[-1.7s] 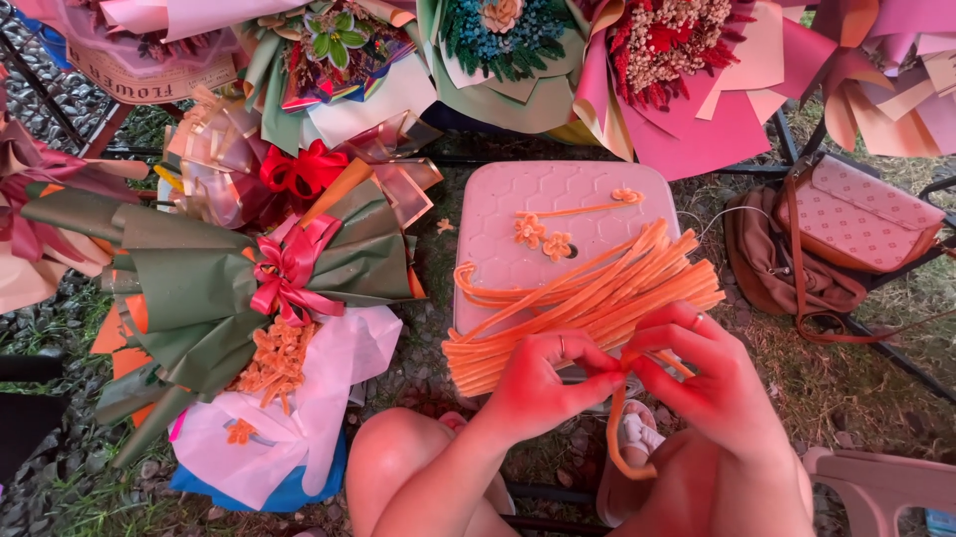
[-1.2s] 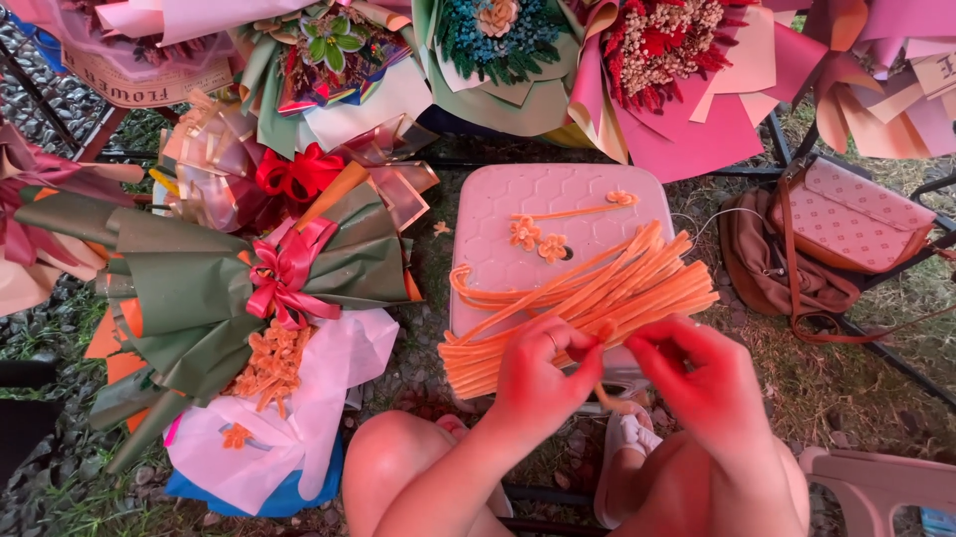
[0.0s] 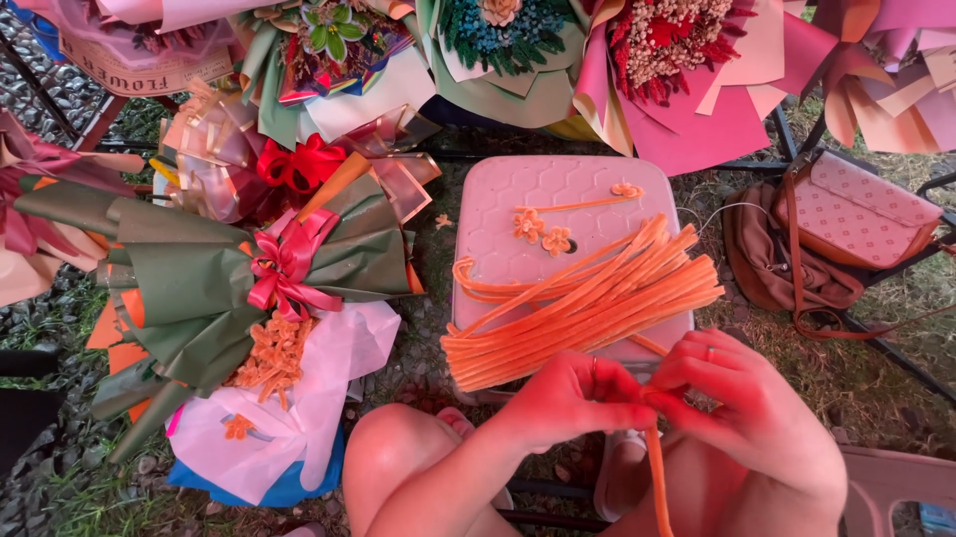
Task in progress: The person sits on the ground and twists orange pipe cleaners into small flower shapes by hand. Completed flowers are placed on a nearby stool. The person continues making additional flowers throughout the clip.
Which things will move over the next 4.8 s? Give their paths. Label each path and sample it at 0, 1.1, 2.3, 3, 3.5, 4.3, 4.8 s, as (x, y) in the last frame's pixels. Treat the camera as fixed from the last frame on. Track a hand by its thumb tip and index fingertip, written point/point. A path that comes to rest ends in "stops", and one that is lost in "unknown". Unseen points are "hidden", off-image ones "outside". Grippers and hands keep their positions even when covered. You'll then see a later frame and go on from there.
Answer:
orange pipe cleaner: (648, 406) (620, 332) (572, 322) (610, 343) (605, 348) (606, 354) (610, 365)
left hand: (652, 418)/(643, 410) (608, 339)/(617, 345) (581, 335)/(574, 317) (616, 356)/(607, 351) (603, 362)/(618, 353) (610, 370)/(602, 362) (601, 378)/(596, 370)
right hand: (653, 405)/(654, 399) (658, 320)/(660, 330) (593, 348)/(592, 309) (635, 335)/(635, 342) (646, 334)/(645, 327) (626, 354)/(630, 352) (651, 350)/(630, 345)

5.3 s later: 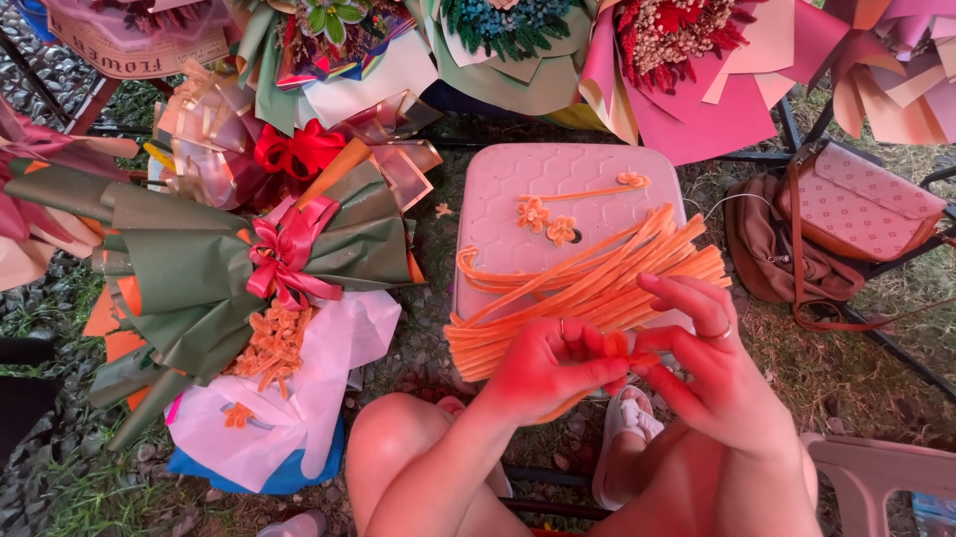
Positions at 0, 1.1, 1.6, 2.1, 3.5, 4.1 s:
orange pipe cleaner: (624, 352) (632, 349) (596, 309) (603, 319) (610, 303) (590, 305)
left hand: (619, 370)/(607, 363) (637, 361)/(630, 351) (600, 322)/(591, 318) (601, 330)/(607, 320) (602, 308)/(601, 310) (593, 321)/(590, 312)
right hand: (638, 363)/(637, 351) (644, 339)/(647, 345) (605, 338)/(598, 305) (627, 338)/(620, 329) (616, 313)/(633, 302) (615, 332)/(605, 306)

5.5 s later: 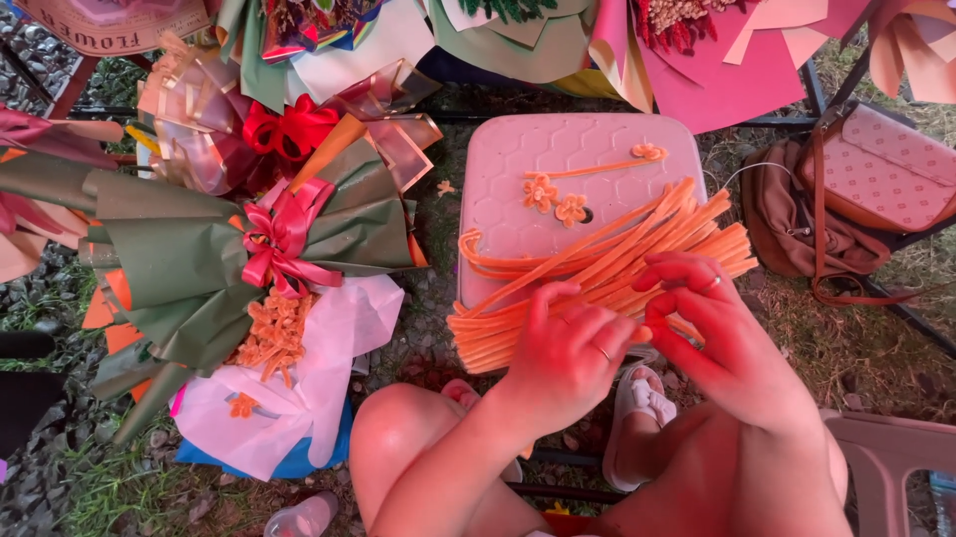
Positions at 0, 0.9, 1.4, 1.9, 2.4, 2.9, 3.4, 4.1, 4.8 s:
orange pipe cleaner: (639, 331) (632, 335) (610, 291) (602, 293) (618, 301) (626, 298) (626, 301) (627, 298) (604, 282)
left hand: (644, 331)/(634, 331) (654, 350)/(653, 341) (615, 287)/(613, 281) (593, 286)/(600, 287) (618, 304)/(616, 301) (628, 314)/(625, 307) (621, 311)/(626, 310) (636, 333)/(635, 301) (612, 294)/(607, 283)
right hand: (649, 329)/(654, 336) (664, 338)/(662, 342) (638, 306)/(652, 265) (630, 314)/(637, 304) (644, 314)/(661, 301) (647, 329)/(655, 320) (639, 325)/(644, 325) (653, 312)/(644, 309) (638, 309)/(626, 304)

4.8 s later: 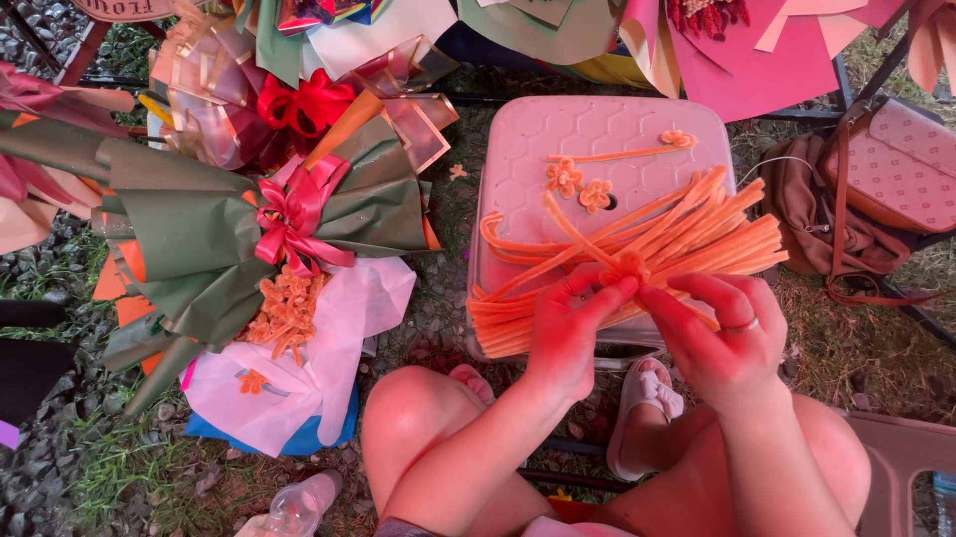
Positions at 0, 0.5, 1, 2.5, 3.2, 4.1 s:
orange pipe cleaner: (626, 270) (621, 262) (631, 284) (632, 315) (621, 310) (662, 288)
left hand: (633, 282)/(628, 271) (631, 270)/(621, 266) (644, 291)/(633, 274) (642, 320)/(633, 252) (618, 321)/(621, 230) (659, 309)/(654, 260)
right hand: (660, 298)/(648, 292) (636, 280)/(634, 283) (670, 274)/(672, 262) (641, 319)/(645, 305) (637, 309)/(635, 277) (687, 283)/(675, 281)

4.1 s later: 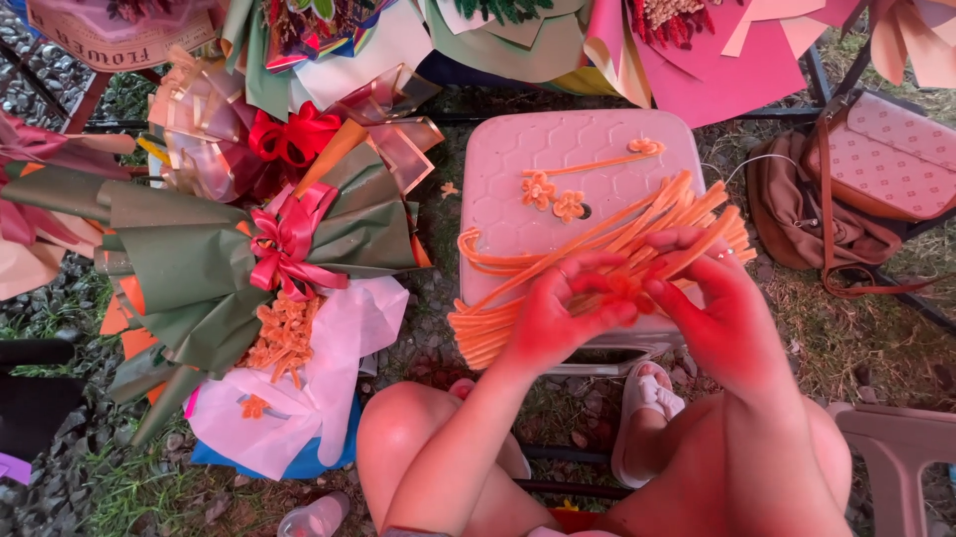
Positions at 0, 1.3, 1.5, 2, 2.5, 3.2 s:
orange pipe cleaner: (630, 289) (644, 320) (638, 316) (634, 291) (610, 278) (605, 277)
left hand: (628, 309)/(622, 263) (655, 333)/(656, 336) (645, 322)/(651, 324) (636, 295)/(639, 295) (610, 289)/(605, 274) (627, 287)/(627, 278)
right hand: (653, 283)/(642, 282) (659, 297)/(654, 290) (671, 277)/(652, 269) (680, 268)/(661, 257) (634, 287)/(636, 277) (611, 306)/(614, 288)

